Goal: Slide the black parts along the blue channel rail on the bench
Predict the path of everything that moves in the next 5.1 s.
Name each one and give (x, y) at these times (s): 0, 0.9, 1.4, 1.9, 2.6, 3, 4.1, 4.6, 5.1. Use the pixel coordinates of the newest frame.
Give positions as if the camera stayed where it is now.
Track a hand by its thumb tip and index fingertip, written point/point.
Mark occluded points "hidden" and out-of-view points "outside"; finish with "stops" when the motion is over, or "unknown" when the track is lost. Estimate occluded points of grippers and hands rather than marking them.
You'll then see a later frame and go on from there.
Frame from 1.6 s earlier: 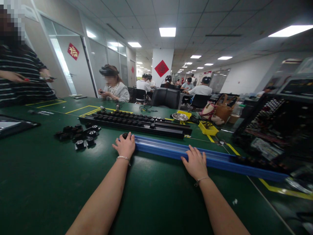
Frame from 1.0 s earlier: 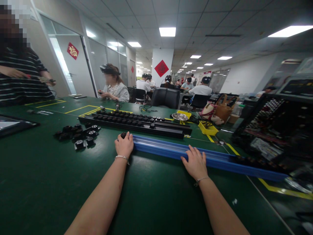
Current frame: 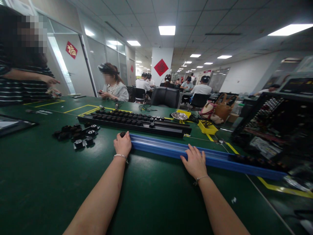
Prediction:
small black plastic part: (122, 134) (119, 134) (116, 134) (109, 136) hidden hidden hidden hidden hidden
left hand: (128, 135)/(128, 132) (124, 133)/(124, 134) (121, 133)/(122, 133) (116, 134)/(117, 132) (90, 133)/(87, 132) (86, 134)/(83, 133) (143, 144)/(143, 140) stops
right hand: (182, 156)/(184, 154) (182, 156)/(185, 154) (183, 156)/(185, 154) (183, 156)/(186, 154) (183, 156)/(185, 154) (183, 156)/(185, 154) (217, 153)/(220, 148) (232, 157)/(237, 153) (230, 156)/(234, 153)

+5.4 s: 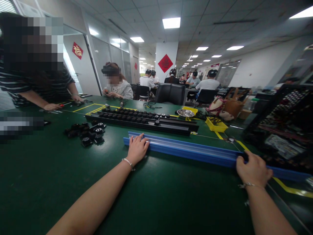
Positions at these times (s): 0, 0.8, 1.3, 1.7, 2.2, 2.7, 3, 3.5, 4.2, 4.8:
small black plastic part: (244, 157) (238, 156) (238, 156) (236, 156) (234, 154) (231, 154) (230, 154) (222, 153) (219, 152) (218, 152)
right hand: (242, 155)/(244, 152) (238, 154)/(235, 151) (238, 154)/(234, 151) (234, 154)/(231, 150) (232, 153)/(233, 149) (229, 153)/(230, 149) (228, 153)/(229, 149) (220, 152)/(220, 148) (218, 152)/(216, 147) (217, 151)/(214, 147)

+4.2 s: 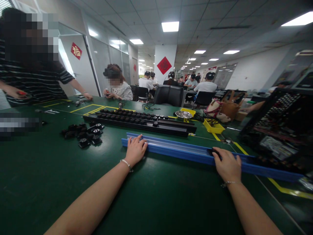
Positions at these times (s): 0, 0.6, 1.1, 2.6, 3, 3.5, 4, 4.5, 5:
small black plastic part: (216, 153) (214, 153) (211, 152) (204, 150) (201, 150) (199, 149) (196, 149) (196, 148) (193, 148)
right hand: (215, 153)/(213, 148) (213, 152)/(211, 148) (210, 152)/(209, 148) (205, 152)/(202, 146) (203, 152)/(201, 146) (202, 152)/(199, 146) (200, 154)/(195, 149) (198, 154)/(193, 149) (194, 155)/(190, 149)

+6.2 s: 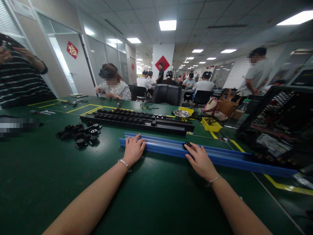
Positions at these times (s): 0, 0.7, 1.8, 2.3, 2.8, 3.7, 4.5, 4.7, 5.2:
small black plastic part: (187, 146) (186, 145) (183, 145) (180, 145) (180, 144) (177, 143) (175, 143) (174, 142) (170, 142)
right hand: (187, 154)/(184, 146) (185, 156)/(183, 145) (183, 157)/(181, 146) (182, 158)/(179, 146) (181, 157)/(179, 146) (180, 156)/(176, 145) (177, 157)/(173, 145) stops

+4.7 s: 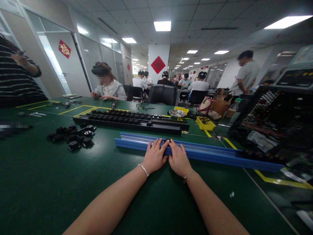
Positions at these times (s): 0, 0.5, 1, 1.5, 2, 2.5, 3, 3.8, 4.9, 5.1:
small black plastic part: (168, 142) (165, 142) (163, 141) (163, 141) (162, 141) (161, 141) (161, 141) (161, 141) (158, 140) (157, 141)
left hand: (167, 157)/(168, 141) (166, 157)/(170, 143) (164, 156)/(168, 143) (163, 155)/(167, 144) (163, 155)/(167, 143) stops
right hand: (172, 155)/(167, 143) (171, 156)/(167, 145) (174, 156)/(166, 146) (178, 153)/(175, 145) (178, 154)/(175, 146) stops

